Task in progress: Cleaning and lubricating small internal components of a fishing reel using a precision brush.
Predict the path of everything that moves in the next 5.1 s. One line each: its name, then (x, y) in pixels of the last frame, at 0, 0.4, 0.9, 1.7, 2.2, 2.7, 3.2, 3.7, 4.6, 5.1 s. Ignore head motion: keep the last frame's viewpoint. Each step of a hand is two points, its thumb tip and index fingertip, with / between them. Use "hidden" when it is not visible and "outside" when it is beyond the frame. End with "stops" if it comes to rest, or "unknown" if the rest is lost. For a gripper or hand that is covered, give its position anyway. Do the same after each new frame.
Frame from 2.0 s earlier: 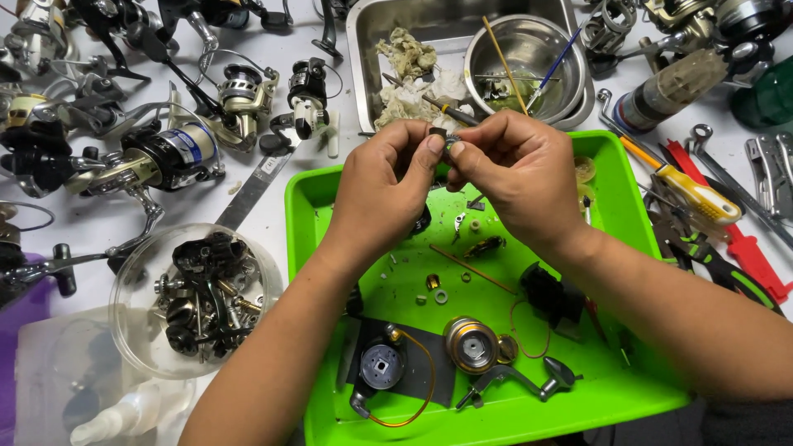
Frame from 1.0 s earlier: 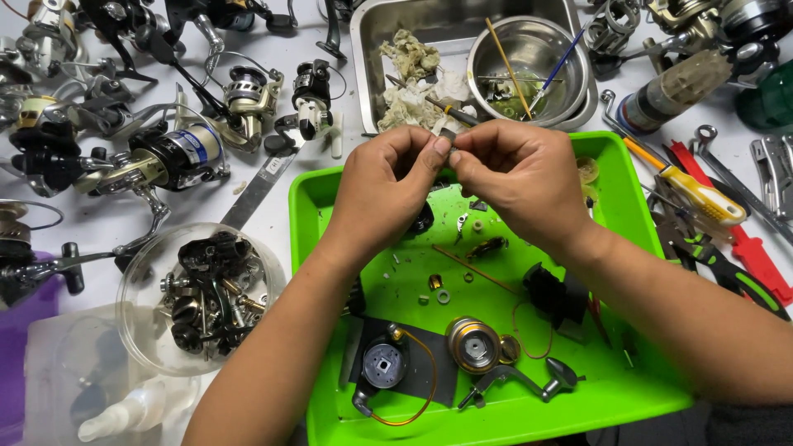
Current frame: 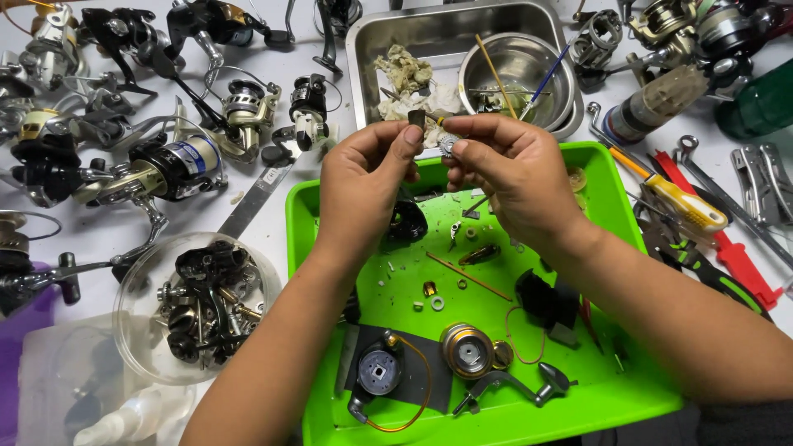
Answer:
small grey metal gear: (449, 146) (448, 140) (446, 141) (440, 152) (489, 117) (504, 187) (490, 201) (466, 195) (501, 170) (509, 175)
small dark sandpaper piece: (416, 119) (429, 129) (430, 129) (431, 133) (468, 229) (498, 310) stops
left hand: (414, 132)/(420, 131) (422, 139)/(425, 137) (425, 138)/(431, 137) (422, 144)/(432, 158) (471, 202)/(471, 199) (500, 303)/(508, 272) (482, 209)/(474, 181) (455, 200)/(459, 176) (497, 209)/(498, 151) (504, 192)/(506, 159)
right hand: (455, 145)/(451, 128) (454, 142)/(452, 124) (448, 146)/(448, 122) (436, 163)/(438, 144) (501, 115)/(496, 108) (521, 193)/(498, 177) (499, 204)/(485, 189) (476, 199)/(462, 177) (519, 170)/(512, 129) (607, 174)/(603, 164)

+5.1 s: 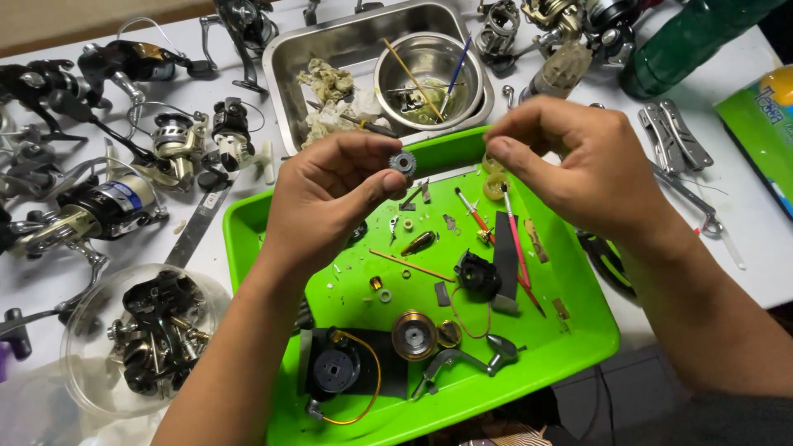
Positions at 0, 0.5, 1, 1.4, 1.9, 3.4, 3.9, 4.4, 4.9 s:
small grey metal gear: (401, 164) (380, 177) (345, 152) (355, 154) (362, 157) (356, 151) (376, 164) (381, 170) (383, 173)
pink-handled brush: (514, 235) (513, 234) (528, 212) (551, 110) (523, 129) (552, 110) (558, 113) (485, 143) (481, 152)
left hand: (397, 180)/(398, 149) (381, 195)/(370, 168) (341, 168)/(336, 136) (350, 170)/(348, 143) (358, 172)/(355, 143) (343, 157)/(359, 137) (369, 182)/(371, 150) (375, 189)/(377, 158) (378, 193)/(379, 164)
right hand: (492, 150)/(489, 141) (530, 239)/(503, 234) (529, 228)/(519, 205) (527, 122)/(535, 110) (515, 143)/(515, 131) (538, 118)/(545, 107) (530, 122)/(550, 102) (471, 154)/(479, 136) (469, 160)/(477, 142)

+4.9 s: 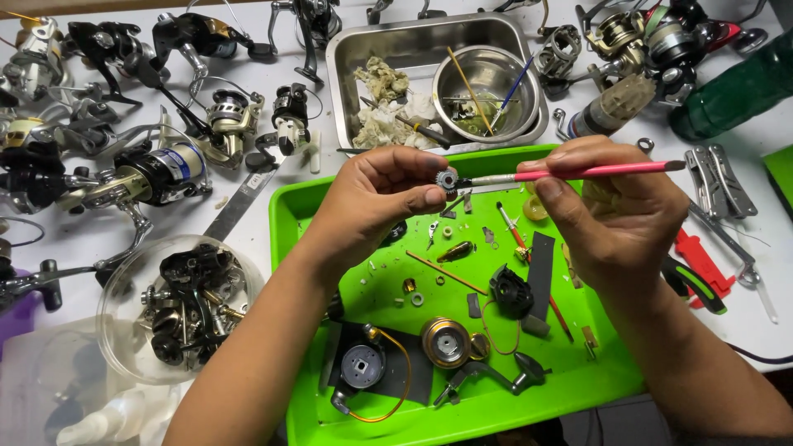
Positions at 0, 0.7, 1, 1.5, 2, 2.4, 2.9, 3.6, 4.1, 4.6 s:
pink-handled brush: (567, 173) (564, 173) (571, 170) (568, 172) (564, 181) (574, 176) (566, 182) (579, 183) (569, 199) (575, 185)
right hand: (541, 179)/(553, 163) (534, 181)/(549, 163) (545, 175)/(559, 159) (541, 175)/(552, 160) (529, 189)/(545, 174) (547, 180)/(559, 167) (532, 184)/(550, 174) (548, 184)/(563, 171) (534, 197)/(552, 186) (542, 192)/(558, 177)

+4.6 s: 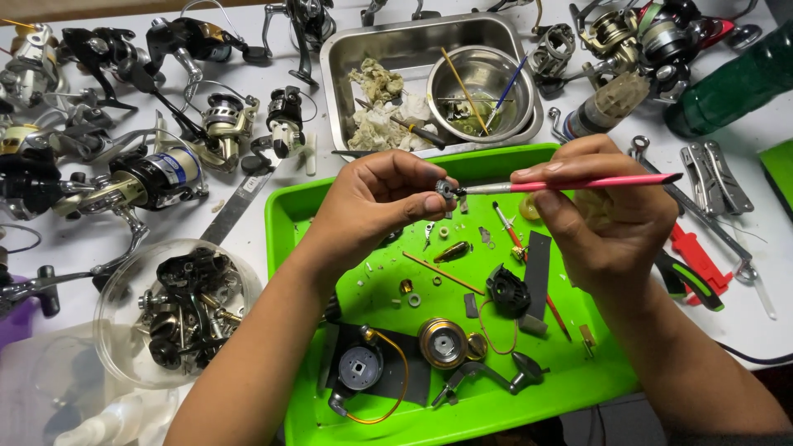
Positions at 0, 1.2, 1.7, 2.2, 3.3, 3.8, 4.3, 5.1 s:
small grey metal gear: (445, 190) (452, 191) (446, 186) (447, 186) (436, 176) (438, 177) (439, 180) (443, 184)
pink-handled brush: (566, 185) (538, 149) (540, 150) (549, 154) (550, 210) (552, 210) (560, 198) (548, 202)
left hand: (441, 206)/(438, 182) (440, 202)/(452, 182) (435, 196)/(447, 176) (435, 192)/(445, 175) (427, 187)/(431, 168) (427, 189)/(431, 168) (429, 194)/(431, 171) (435, 194)/(438, 175)
right hand: (534, 192)/(549, 176) (538, 151)/(539, 136) (537, 154)/(541, 141) (543, 160)/(555, 145) (525, 207)/(540, 200) (525, 205)/(545, 199) (533, 193)/(551, 187) (522, 199)/(536, 195)

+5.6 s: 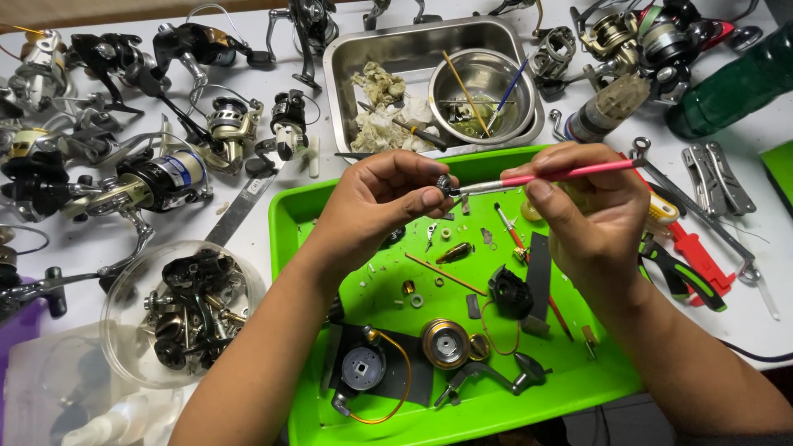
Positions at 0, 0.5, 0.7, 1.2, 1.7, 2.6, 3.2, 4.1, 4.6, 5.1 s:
small grey metal gear: (446, 185) (443, 183) (444, 181) (435, 172) (396, 134) (358, 200) (390, 219) (390, 215) (409, 196) (450, 144)
pink-handled brush: (546, 177) (545, 161) (553, 175) (642, 138) (630, 219) (547, 258) (548, 292) stops
left hand: (437, 198)/(443, 175) (436, 198)/(438, 176) (434, 196)/(436, 174) (428, 186)/(430, 165) (381, 141)/(394, 122) (344, 206)/(357, 187) (397, 237)/(390, 209) (401, 225)/(372, 174) (395, 225)/(377, 194) (386, 266)/(373, 226)
right hand: (535, 183)/(544, 172) (543, 171)/(549, 153) (540, 182)/(553, 171) (625, 143)/(647, 130) (608, 213)/(613, 207) (564, 274)/(542, 260) (417, 238)/(417, 214) (396, 210)/(404, 207) (410, 203)/(410, 189) (469, 151)/(443, 138)

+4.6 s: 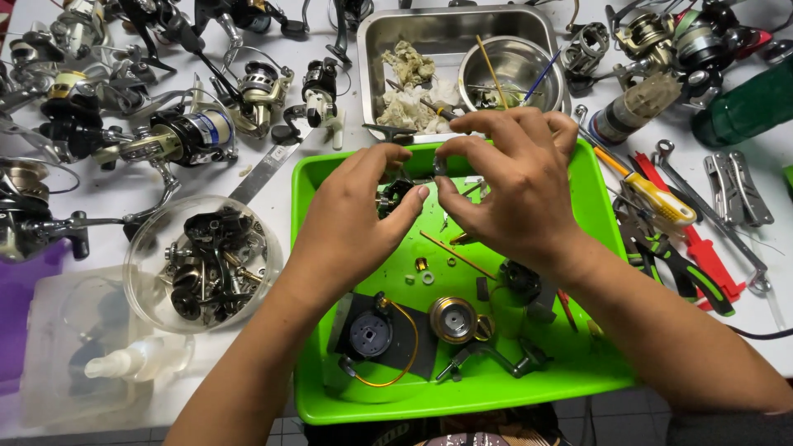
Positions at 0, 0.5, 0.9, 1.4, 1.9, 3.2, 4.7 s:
small grey metal gear: (440, 165) (484, 118) (487, 116) (480, 119) (464, 149) (436, 177) (427, 181)
pink-handled brush: (564, 295) (564, 295) (564, 295) (564, 295) (564, 295) (564, 295) (627, 193)
left hand: (423, 192)/(408, 161) (404, 239)/(395, 199) (392, 228)/(396, 199) (398, 222)/(399, 192) (411, 180)/(404, 164) (426, 185)/(430, 184) (415, 189)/(418, 184)
right hand: (440, 172)/(442, 158) (504, 125)/(477, 112) (509, 119)/(479, 112) (492, 130)/(473, 111) (461, 161)/(468, 136) (455, 181)/(462, 140) (596, 203)/(606, 195)

